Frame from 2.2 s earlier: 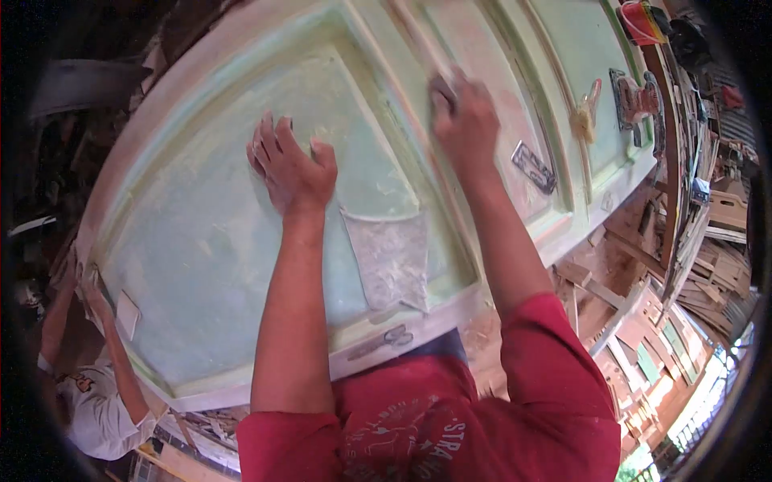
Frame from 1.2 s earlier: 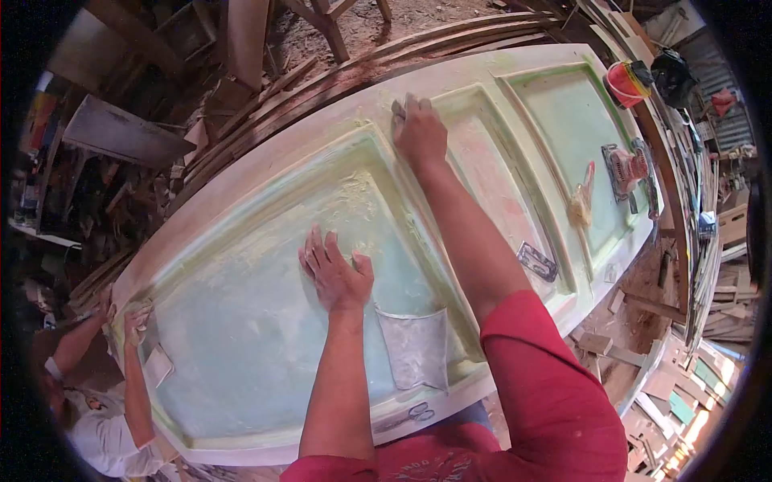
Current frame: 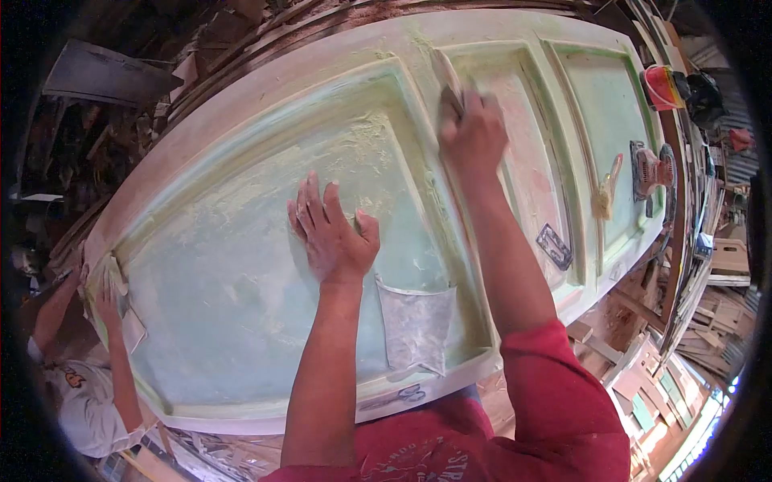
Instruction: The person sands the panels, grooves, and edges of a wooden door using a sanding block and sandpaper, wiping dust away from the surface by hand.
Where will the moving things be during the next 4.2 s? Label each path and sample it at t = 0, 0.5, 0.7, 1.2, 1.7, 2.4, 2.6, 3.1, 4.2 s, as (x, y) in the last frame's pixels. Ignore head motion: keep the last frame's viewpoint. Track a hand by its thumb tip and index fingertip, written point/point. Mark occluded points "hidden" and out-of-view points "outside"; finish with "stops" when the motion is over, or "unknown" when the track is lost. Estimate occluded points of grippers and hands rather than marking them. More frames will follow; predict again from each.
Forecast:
dark sanding block: (451, 101) (432, 58) (446, 85) (456, 104) (445, 78) (463, 127) (491, 202) (503, 232) hidden
right hand: (446, 104)/(458, 92) (429, 58)/(442, 44) (443, 91)/(453, 75) (448, 101)/(458, 93) (437, 83)/(449, 73) (458, 130)/(469, 121) (485, 202)/(499, 178) (496, 235)/(511, 228) (439, 67)/(449, 64)

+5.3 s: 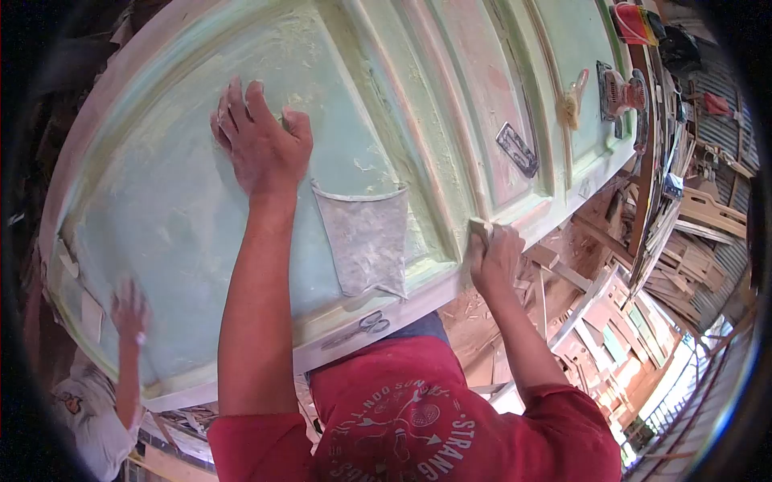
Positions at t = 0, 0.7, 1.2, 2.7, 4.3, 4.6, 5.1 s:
dark sanding block: (480, 233) (473, 222) hidden hidden hidden (479, 235) (451, 132)
right hand: (472, 226)/(485, 221) (469, 214)/(481, 208) outside unknown

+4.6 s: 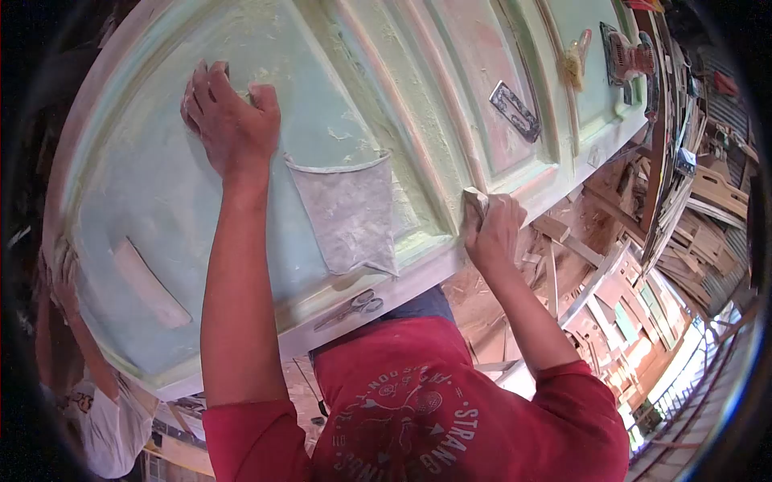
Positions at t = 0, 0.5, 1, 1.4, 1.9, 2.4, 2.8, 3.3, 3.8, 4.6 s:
dark sanding block: (475, 205) (435, 91) outside (452, 150) (452, 150) (452, 151) (460, 173) (470, 200) (406, 82) (438, 163)
right hand: (466, 200)/(480, 194) (389, 9)/(396, 1) outside (445, 146)/(459, 143) outside (450, 150)/(464, 152) outside (466, 205)/(478, 183) (408, 91)/(409, 73) (433, 172)/(439, 145)

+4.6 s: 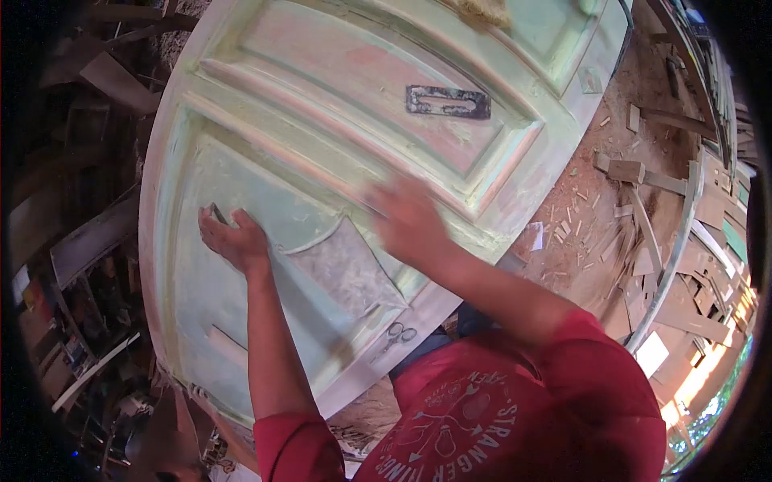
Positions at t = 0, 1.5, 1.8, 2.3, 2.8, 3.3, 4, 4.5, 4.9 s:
dark sanding block: (376, 205) (333, 184) (286, 155) (273, 149) (261, 144) (410, 225) (362, 197) (448, 247) (272, 141)
right hand: (378, 214)/(366, 191) (335, 193)/(323, 176) (296, 165)/(285, 154) (228, 124)/(215, 115) (271, 154)/(260, 144) (406, 234)/(397, 211) (362, 205)/(354, 189) (451, 256)/(443, 230) (293, 164)/(276, 149)

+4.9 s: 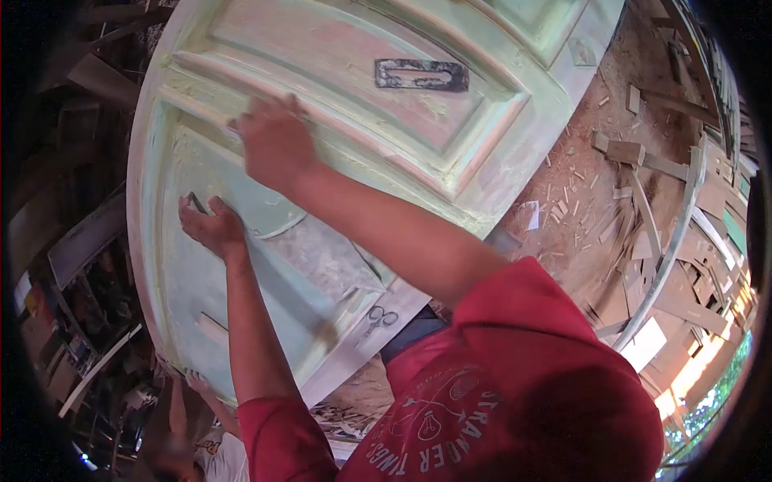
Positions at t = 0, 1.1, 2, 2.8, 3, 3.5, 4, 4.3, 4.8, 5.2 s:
dark sanding block: (239, 127) (239, 133) (312, 169) (278, 148) (179, 101) (225, 124) (259, 138) (262, 141) (268, 148) (334, 183)
right hand: (260, 148)/(244, 134) (248, 145)/(235, 134) (310, 175)/(302, 158) (275, 150)/(261, 137) (189, 108)/(183, 101) (233, 128)/(219, 117) (266, 147)/(252, 132) (159, 91)/(157, 87) (274, 153)/(262, 140) (334, 185)/(322, 166)

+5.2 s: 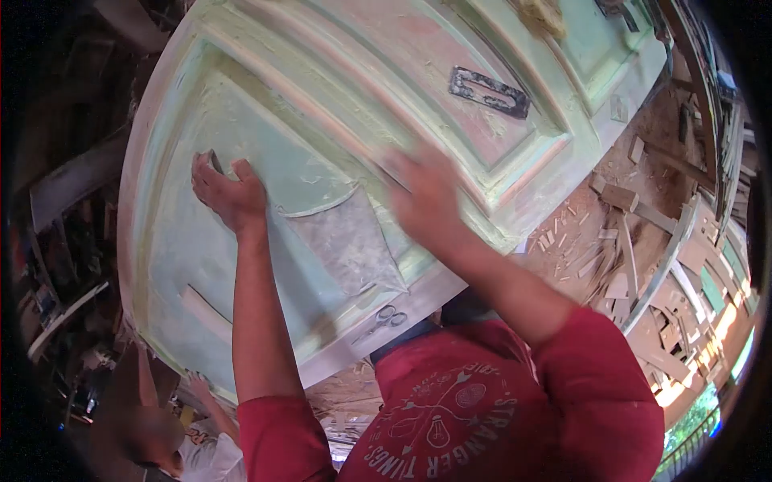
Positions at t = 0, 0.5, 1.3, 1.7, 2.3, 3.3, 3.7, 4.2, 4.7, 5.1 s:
dark sanding block: (392, 176) (256, 58) (358, 145) (296, 97) (361, 149) (409, 187) (275, 76) (474, 216) (448, 203) (446, 206)
right hand: (391, 177)/(384, 155) (269, 72)/(258, 64) (361, 152)/(352, 136) (303, 105)/(294, 96) (359, 155)/(359, 138) (406, 193)/(404, 173) (284, 88)/(270, 74) (465, 221)/(474, 193) (445, 208)/(449, 181) (452, 241)/(445, 203)

